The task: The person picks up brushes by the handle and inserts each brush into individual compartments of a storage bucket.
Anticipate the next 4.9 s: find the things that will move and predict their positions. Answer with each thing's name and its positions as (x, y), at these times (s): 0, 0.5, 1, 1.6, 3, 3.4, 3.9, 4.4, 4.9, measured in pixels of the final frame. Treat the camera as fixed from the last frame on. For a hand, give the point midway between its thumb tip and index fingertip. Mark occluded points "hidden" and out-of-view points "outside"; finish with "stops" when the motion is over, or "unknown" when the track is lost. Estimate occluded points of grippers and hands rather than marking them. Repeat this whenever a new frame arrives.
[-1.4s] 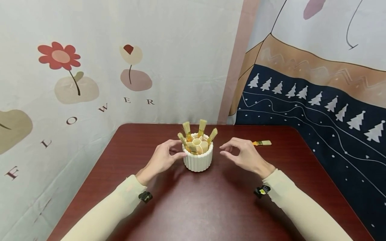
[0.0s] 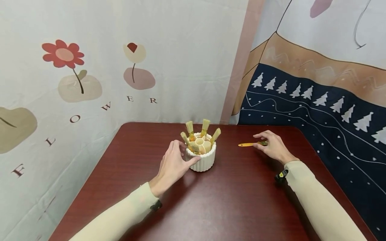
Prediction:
orange-handled paintbrush: (256, 144) (256, 144) (256, 145) (256, 143) (252, 137) (247, 137) (240, 139) (233, 138) (225, 137)
right hand: (249, 141) (254, 144) (255, 145) (254, 145) (248, 134) (244, 134) (236, 136) (228, 136) (221, 137)

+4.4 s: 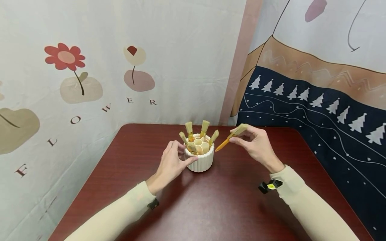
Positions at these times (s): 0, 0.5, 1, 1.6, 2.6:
orange-handled paintbrush: (230, 138) (222, 137) (214, 140) (211, 145) (207, 150)
right hand: (226, 137) (219, 138) (211, 141) (206, 148) (202, 152)

